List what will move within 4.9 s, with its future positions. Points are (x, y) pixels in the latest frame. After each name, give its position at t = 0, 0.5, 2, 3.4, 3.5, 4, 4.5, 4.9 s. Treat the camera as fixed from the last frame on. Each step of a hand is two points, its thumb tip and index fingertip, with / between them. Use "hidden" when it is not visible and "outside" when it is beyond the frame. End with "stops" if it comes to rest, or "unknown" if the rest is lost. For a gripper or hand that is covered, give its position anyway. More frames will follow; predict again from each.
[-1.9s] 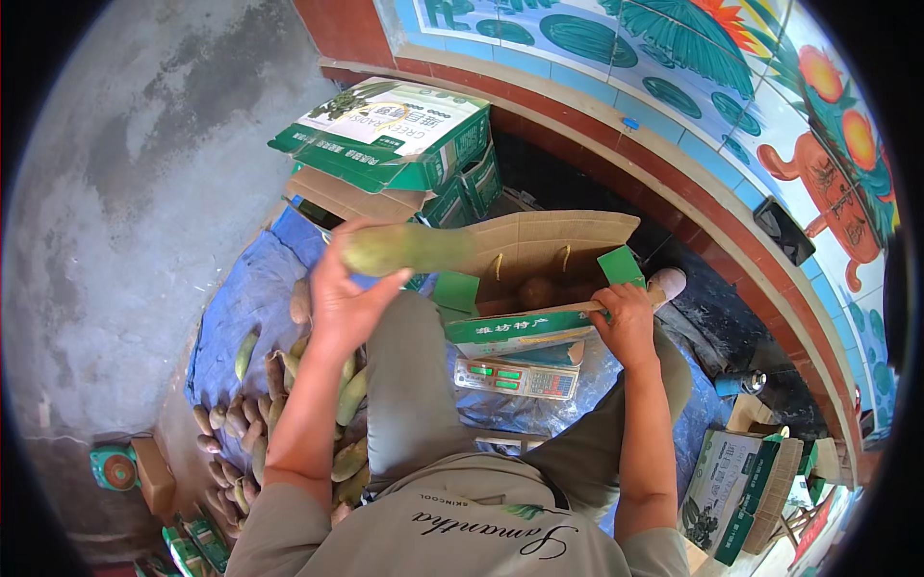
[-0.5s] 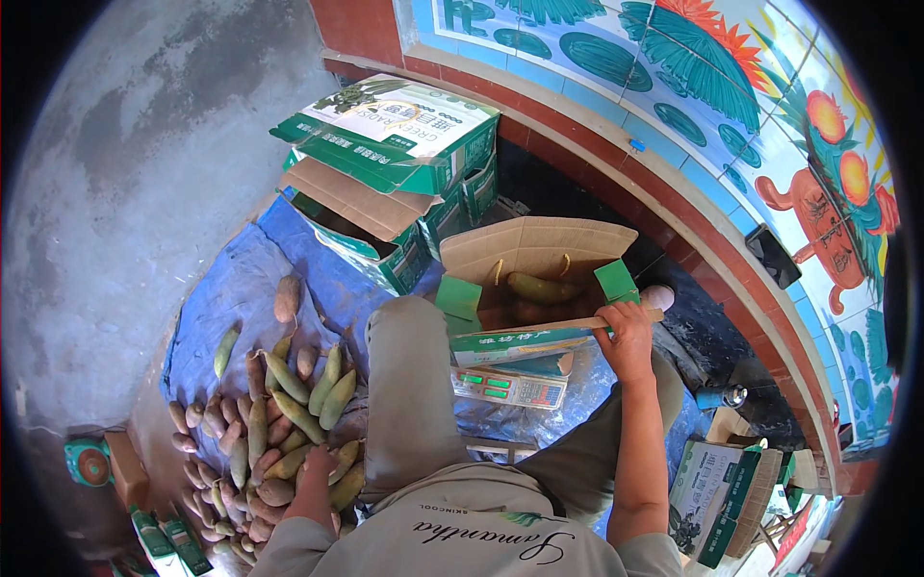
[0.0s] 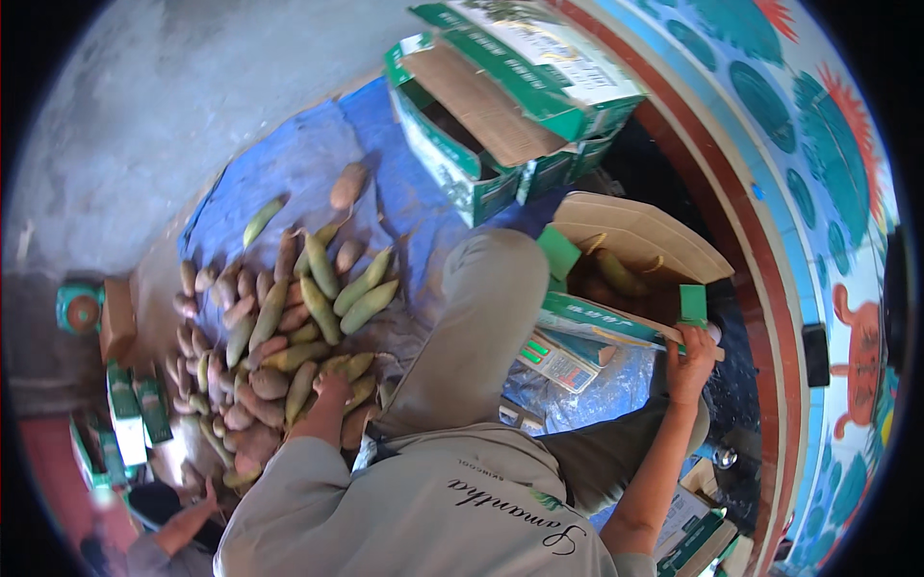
green radish: hidden hidden (377, 210) (592, 290) stops
left hand: (350, 401)/(344, 374) (343, 393)/(326, 377) (360, 245)/(348, 231) (363, 244)/(362, 234) (353, 276)/(349, 269) (339, 375)/(326, 360) (344, 362)/(324, 331) (352, 351)/(336, 315)

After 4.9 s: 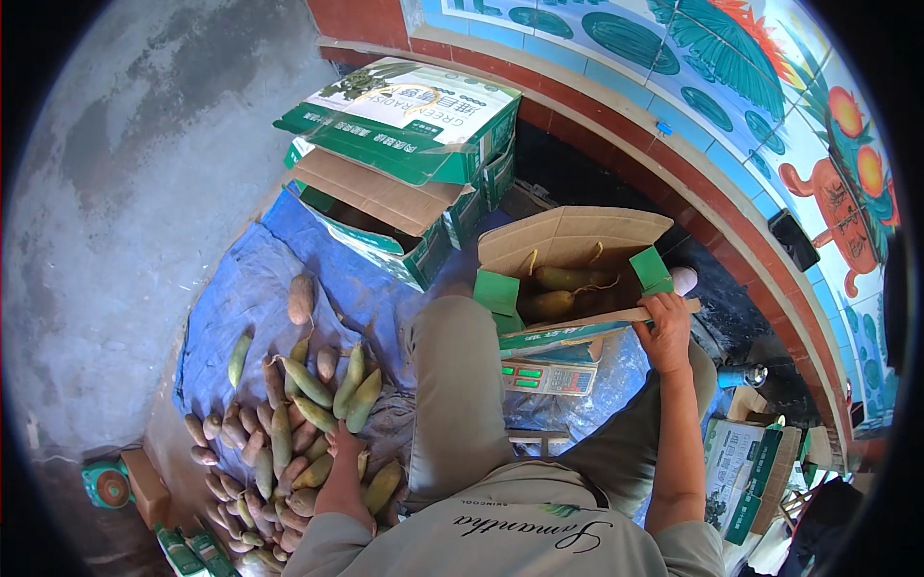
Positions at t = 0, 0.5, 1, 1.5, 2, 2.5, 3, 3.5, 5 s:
green cardboard box with yellow handles: (572, 286) (583, 282) (581, 281) (584, 279) (582, 281) (574, 285) (561, 283) (551, 281) (564, 286)
green radish: (364, 401) (364, 401) (364, 399) (376, 410) (386, 419) (369, 404) (339, 293) (527, 269) (525, 305)
left hand: (368, 444)/(340, 418) (380, 441)/(364, 420) (387, 416)/(367, 390) (392, 400)/(386, 391) (403, 410)/(399, 398) (382, 406)/(355, 388) (330, 307)/(291, 285) (500, 272)/(490, 224) (352, 432)/(348, 433)
right hand: (640, 321)/(647, 305) (651, 318)/(653, 301) (652, 313)/(656, 295) (652, 312)/(655, 295) (651, 315)/(654, 295) (640, 315)/(647, 294) (631, 324)/(646, 310) (617, 317)/(631, 310) (695, 273)/(693, 272)

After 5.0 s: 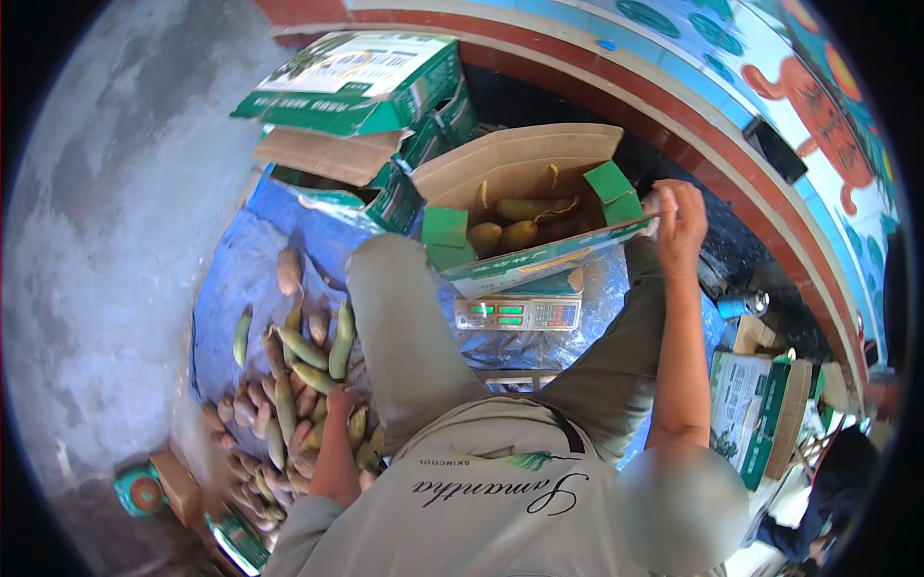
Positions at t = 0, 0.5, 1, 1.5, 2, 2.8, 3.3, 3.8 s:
green cardboard box with yellow handles: (531, 216) (537, 217) (537, 222) (545, 213) (545, 213) (558, 219) (551, 216) (537, 215)
brownish radish: hidden hidden hidden hidden hidden (383, 473) (368, 479) (365, 450)
left hand: (355, 386)/(352, 388) (356, 402)/(351, 402) (349, 414)/(347, 416) (368, 426)/(364, 428) (380, 433)/(380, 437) (374, 449)/(360, 451) (387, 479)/(376, 464) (360, 441)/(342, 438)
right hand: (663, 189)/(663, 189) (659, 181)/(662, 185) (656, 177)/(658, 179) (681, 187)/(682, 186) (713, 214)/(713, 216) (705, 212)/(710, 219) (695, 216)/(700, 220) (676, 211)/(681, 218)

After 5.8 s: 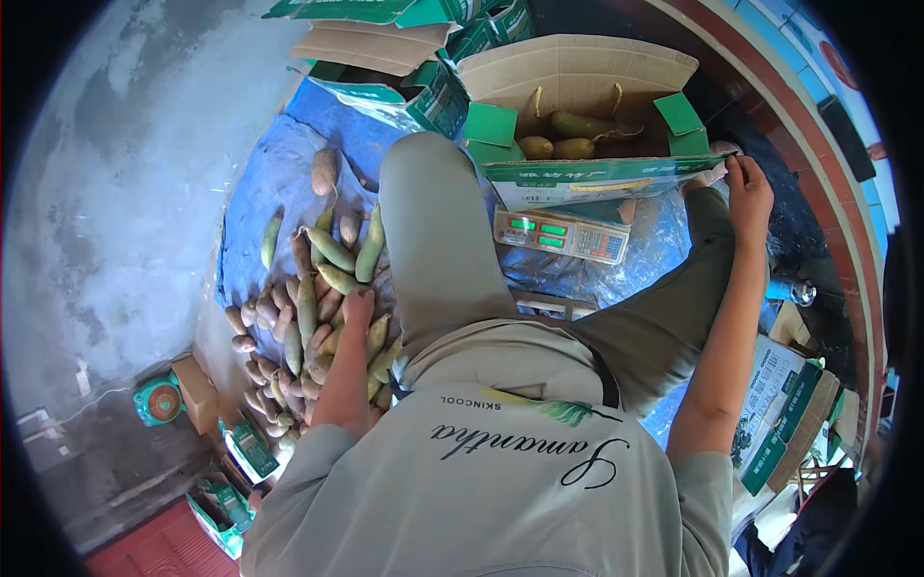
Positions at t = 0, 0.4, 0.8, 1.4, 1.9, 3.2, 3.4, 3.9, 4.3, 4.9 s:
green cardboard box with yellow handles: (589, 133) (586, 128) (597, 128) (618, 134) (617, 136) (610, 131) (608, 128) (593, 133) (585, 131) (586, 119)
green radish: (350, 365) (350, 365) (350, 365) (350, 365) (349, 372) (363, 367) (358, 336) (298, 178) (493, 98) (579, 128)
left hand: (372, 288)/(368, 287) (403, 347)/(397, 340) (419, 371)/(412, 359) (396, 372)/(386, 361) (386, 354)/(370, 333) (384, 359)/(381, 350) (375, 338)/(364, 326) (274, 209)/(260, 206) (447, 96)/(424, 78) (536, 354)/(641, 309)
right hand: (731, 157)/(732, 160) (732, 154)/(733, 156) (734, 151)/(736, 152) (759, 154)/(760, 153) (762, 157)/(763, 157) (753, 160)/(754, 163) (752, 161)/(753, 162) (737, 161)/(738, 162) (731, 161)/(731, 162) (729, 158)/(727, 161)

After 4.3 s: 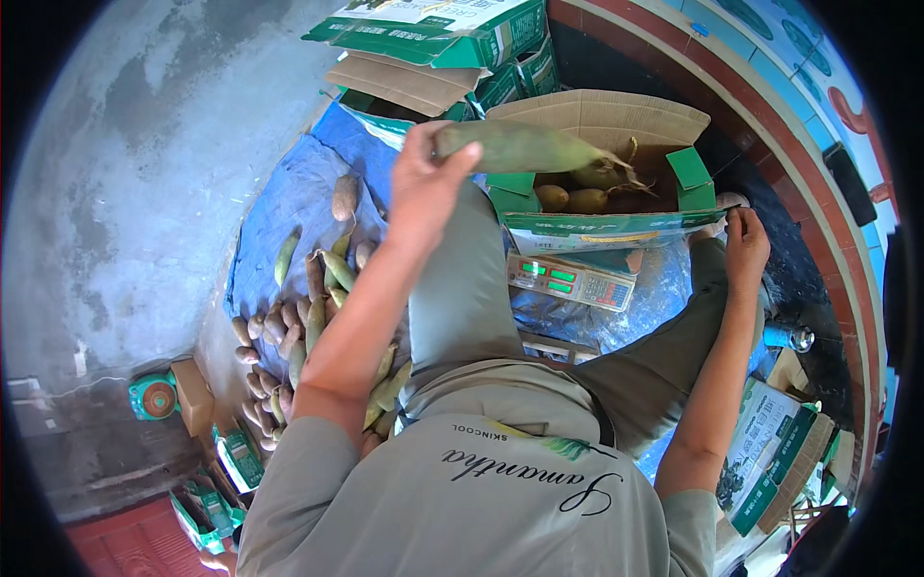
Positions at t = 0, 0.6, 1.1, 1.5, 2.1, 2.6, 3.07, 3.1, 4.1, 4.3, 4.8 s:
green cardboard box with yellow handles: (599, 180) (601, 168) (613, 185) (612, 178) (611, 179) (604, 175) (603, 173) (603, 172) (600, 168) (605, 165) (582, 165)
green radish: (517, 147) (595, 180) (595, 180) (595, 180) (595, 180) (595, 180) (595, 180) (595, 180) hidden hidden hidden
left hand: (476, 144)/(455, 123) (553, 391)/(634, 361) (534, 426)/(578, 414) (493, 395)/(531, 389) (476, 417)/(510, 422) (498, 518)/(529, 533) (343, 552)/(114, 543) (332, 524)/(107, 498) (527, 213)/(532, 168) (549, 213)/(552, 172) (530, 204)/(516, 191)
right hand: (736, 213)/(735, 214) (734, 210)/(732, 213) (738, 209)/(736, 208) (741, 207)/(740, 207) (741, 205)/(740, 206) (734, 194)/(733, 195) (730, 192)/(730, 194) (731, 192)/(731, 195) (697, 150)/(704, 150) (658, 123)/(665, 106) (633, 126)/(641, 122)

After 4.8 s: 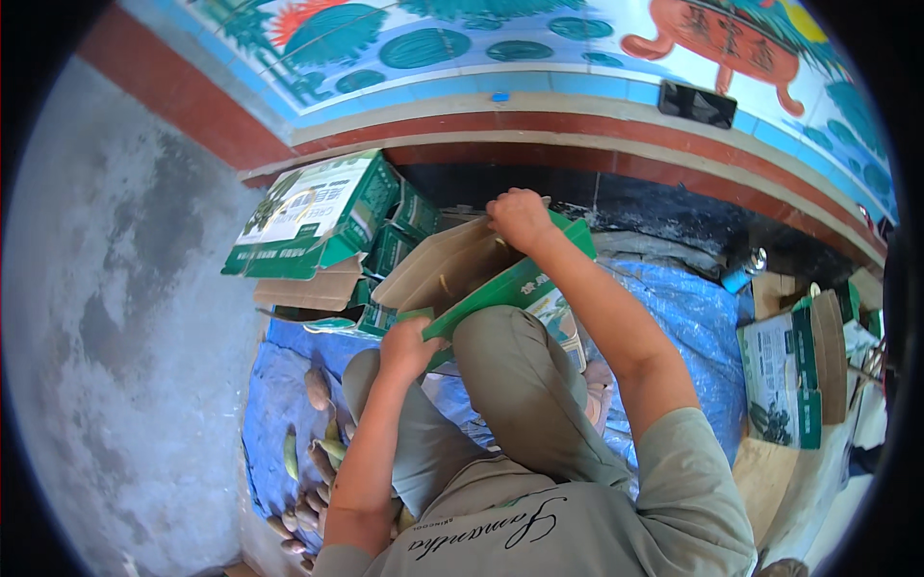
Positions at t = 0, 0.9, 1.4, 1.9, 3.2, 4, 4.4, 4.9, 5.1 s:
green cardboard box with yellow handles: (484, 277) (676, 311) (745, 435) (717, 436) stops
green and white cardboard radish box: (791, 372) (791, 372) (791, 372) (798, 355) (669, 227) (483, 278) (468, 268) (470, 293) (469, 293)
left hand: (446, 343)/(431, 338) (621, 323)/(620, 315) (694, 388)/(694, 381) (492, 277)/(491, 266) (424, 282)/(430, 278) (395, 285)/(393, 276) (390, 286)/(381, 277) stops
right hand: (496, 226)/(500, 217) (744, 307)/(750, 312) (783, 450)/(785, 456) (800, 375)/(810, 371) (826, 223)/(821, 198) (541, 223)/(532, 218) (519, 272)/(515, 271) (532, 317)/(522, 307) (552, 311)/(538, 295)

